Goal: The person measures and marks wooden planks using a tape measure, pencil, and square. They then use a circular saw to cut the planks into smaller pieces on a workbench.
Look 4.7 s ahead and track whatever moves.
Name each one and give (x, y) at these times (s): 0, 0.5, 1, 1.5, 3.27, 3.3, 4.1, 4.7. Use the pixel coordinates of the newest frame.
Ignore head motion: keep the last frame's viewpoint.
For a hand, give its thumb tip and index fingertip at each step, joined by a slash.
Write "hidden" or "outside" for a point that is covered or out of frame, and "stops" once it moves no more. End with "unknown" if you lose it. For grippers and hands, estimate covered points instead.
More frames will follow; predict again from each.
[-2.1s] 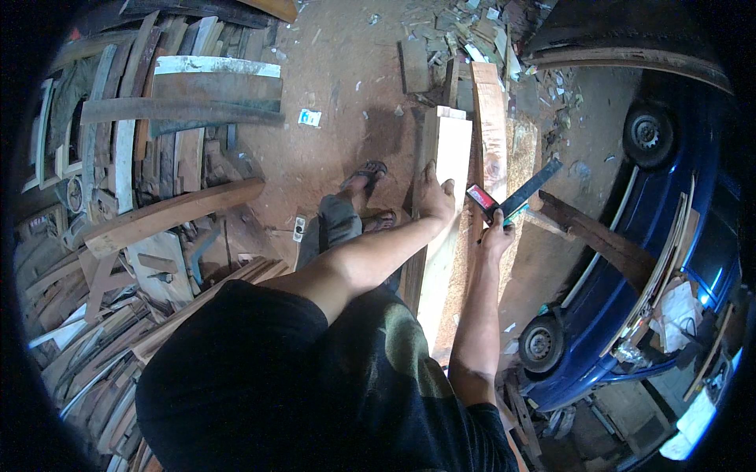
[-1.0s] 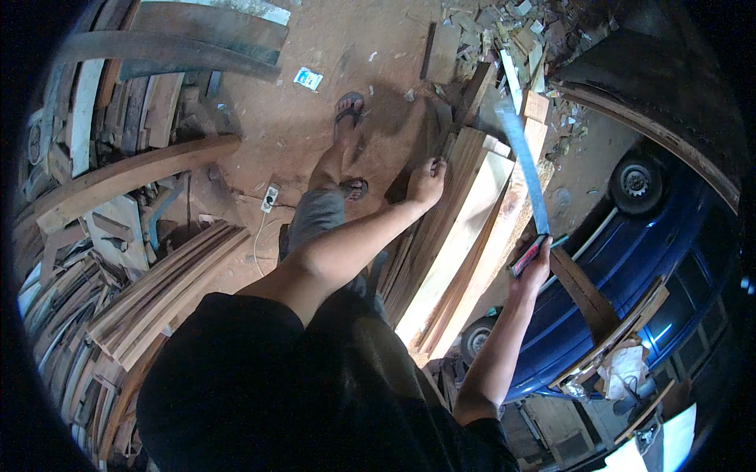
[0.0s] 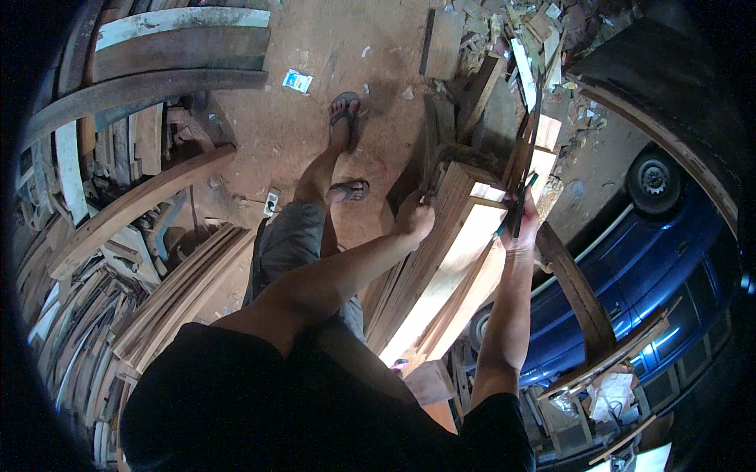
metal try square with red and black handle: (526, 175) (523, 177) (548, 171) (494, 213) (466, 182) (465, 182) (465, 179) (462, 176)
green carpenter pencil: (516, 204) (521, 194) (543, 228) (546, 273) (512, 226) (511, 225) (514, 223) (512, 125)
left hand: (429, 194)/(426, 193) (433, 182)/(429, 186) (452, 206)/(441, 186) (463, 232)/(450, 199) (486, 246)/(473, 193) (487, 246)/(473, 193) (490, 249)/(475, 191) (491, 247)/(474, 187)
right hand: (532, 188)/(518, 184) (534, 176)/(521, 174) (565, 209)/(542, 200) (528, 263)/(517, 264) (482, 219)/(489, 217) (482, 219)/(489, 218) (484, 219)/(494, 215) (483, 120)/(494, 130)

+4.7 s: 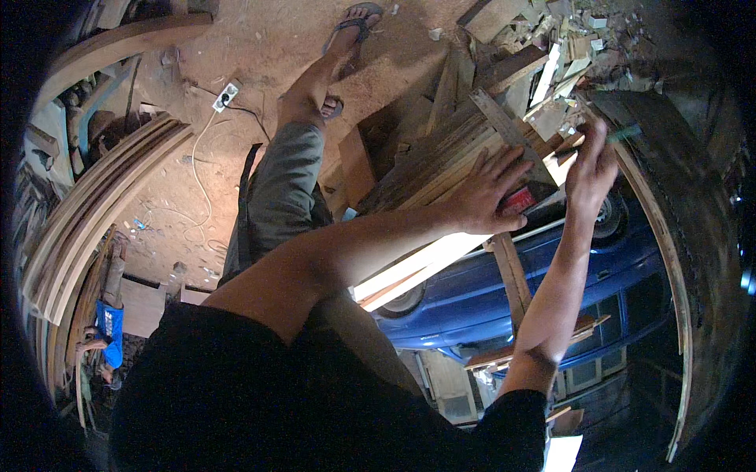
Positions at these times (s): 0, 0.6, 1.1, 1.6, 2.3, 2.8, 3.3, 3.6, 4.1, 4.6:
metal try square with red and black handle: (520, 146) (517, 140) (514, 139) (519, 143) (493, 176) (459, 344) (407, 408) (329, 380) (294, 338) (297, 318)
green carpenter pencil: (608, 139) (541, 125) (511, 81) (559, 130) (487, 294) (443, 360) (287, 362) (230, 345) (205, 321) (224, 307)
left hand: (521, 225)/(527, 162) (522, 226)/(530, 164) (521, 229)/(530, 164) (522, 227)/(531, 164) (479, 239)/(484, 205) (412, 360)/(451, 349) (402, 417)/(413, 416) (333, 385)/(340, 379) (296, 341)/(303, 336) (299, 320)/(305, 318)
right hand: (597, 122)/(579, 128) (527, 112)/(540, 118) (495, 81)/(514, 81) (538, 126)/(557, 131) (625, 198)/(603, 202) (455, 359)/(441, 348) (296, 368)/(290, 356) (237, 350)/(234, 339) (210, 326)/(209, 317) (227, 311)/(227, 304)

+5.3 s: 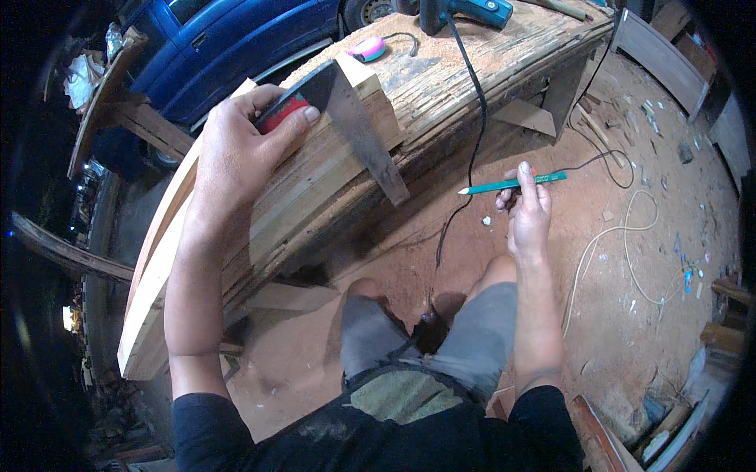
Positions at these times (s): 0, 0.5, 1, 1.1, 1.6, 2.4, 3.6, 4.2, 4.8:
metal try square with red and black handle: (351, 118) (346, 115) (334, 117) (333, 117) (334, 117) (334, 118) (351, 177) (366, 92) (335, 117)
green carpenter pencil: (513, 184) (492, 181) (470, 129) (458, 120) (429, 172) (425, 86) (467, 221) (484, 272) (475, 278)
left hand: (312, 114)/(297, 111) (316, 114)/(299, 115) (313, 114)/(297, 112) (313, 115)/(298, 113) (306, 116)/(294, 115) (308, 115)/(294, 113) (318, 207)/(298, 201) (308, 91)/(289, 100) (305, 112)/(288, 114)
right hand: (529, 162)/(509, 176) (511, 160)/(489, 174) (484, 108)/(459, 120) (460, 102)/(439, 107) (417, 175)/(415, 157) (399, 89)/(398, 72) (440, 220)/(444, 183) (458, 270)/(467, 255) (452, 278)/(457, 268)

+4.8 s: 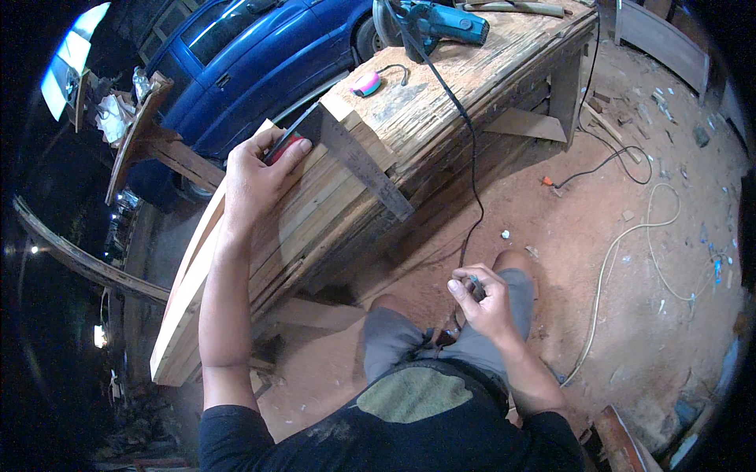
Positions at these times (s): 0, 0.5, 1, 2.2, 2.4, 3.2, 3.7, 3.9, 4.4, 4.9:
metal try square with red and black handle: (345, 146) (345, 148) (347, 149) (356, 149) (366, 169) (510, 43) stops
green carpenter pencil: (475, 283) (469, 262) (406, 149) (386, 91) (461, 187) (577, 78) (581, 77) (583, 76) (417, 51) (308, 79)
pale cream wooden plank: (213, 236) (213, 236) (213, 236) (213, 236) (213, 236) (241, 230) (228, 230) (174, 206) (195, 212) (213, 222)
left hand: (307, 145)/(295, 147) (305, 146)/(293, 143) (304, 146)/(292, 143) (307, 148)/(294, 144) (314, 184)/(298, 177) (220, 300)/(188, 264) (209, 298)/(177, 259) (168, 266)/(144, 232) (189, 242)/(170, 215) (200, 246)/(188, 232)
right hand: (452, 283)/(458, 275) (481, 241)/(457, 251) (404, 144)/(395, 138) (367, 95)/(366, 81) (444, 183)/(431, 166) (541, 70)/(552, 72) (542, 52)/(548, 56) (558, 73)/(563, 72) (390, 66)/(402, 65) (377, 98)/(376, 77)

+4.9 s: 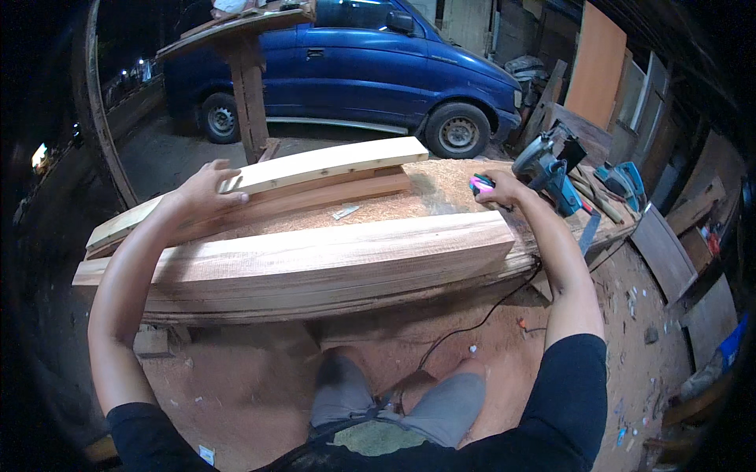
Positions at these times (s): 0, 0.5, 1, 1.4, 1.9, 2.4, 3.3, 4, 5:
green carpenter pencil: (520, 188) (447, 151) (419, 188) (403, 208) (378, 203) (365, 208) (528, 210) (544, 223) (547, 257)
pink tape measure: (483, 186) (442, 188) (449, 297) (376, 257) (331, 269) (310, 276) (514, 234) (530, 233) (538, 270)
left hand: (245, 200)/(235, 172) (355, 223)/(360, 200) (104, 247)/(105, 246) (116, 261)/(112, 260) (122, 267)/(114, 266) (119, 270)/(110, 269) (111, 286)/(101, 280) (100, 278)/(93, 274) (110, 268)/(122, 245)
right hand: (476, 201)/(480, 181) (432, 220)/(423, 179) (494, 279)/(467, 245) (420, 228)/(401, 223) (378, 218)/(377, 209) (363, 226)/(372, 209) (522, 249)/(509, 217) (540, 257)/(529, 221) (536, 292)/(523, 255)

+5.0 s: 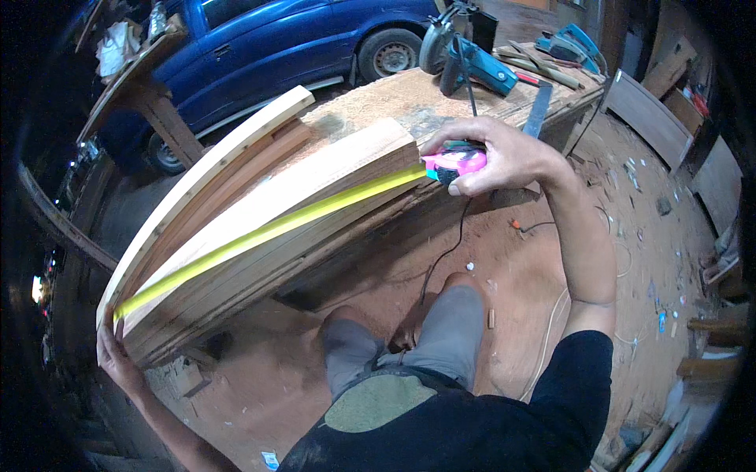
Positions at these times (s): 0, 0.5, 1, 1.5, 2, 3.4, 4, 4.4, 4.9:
green carpenter pencil: (461, 145) (440, 86) (439, 108) (576, 335) (585, 385) hidden hidden hidden hidden
pale cream wooden plank: (180, 191) (180, 191) (180, 191) (201, 209) (198, 212) (278, 224) (267, 219) (259, 162) (259, 162)
pink tape measure: (456, 164) (434, 103) (431, 99) stops
wooden T-shaped saw guide: (532, 57) (532, 57) (532, 57) (532, 57) (532, 57) (528, 57) (518, 13) (360, 125) (348, 135)
left hand: (102, 328)/(105, 306) (206, 237)/(202, 215) (247, 230)/(235, 235) (172, 263)/(159, 226) (165, 251)/(170, 213) (224, 269)/(246, 219) (228, 271)/(240, 212) (350, 183)/(340, 135) (340, 224)/(333, 159)
right hand: (460, 192)/(429, 153) (419, 100)/(436, 91) (411, 106)/(427, 100) (572, 284)/(561, 330) (574, 362)/(551, 393) (533, 82)/(547, 76) (565, 74)/(566, 62) (384, 227)/(406, 200) (425, 87)/(431, 82)

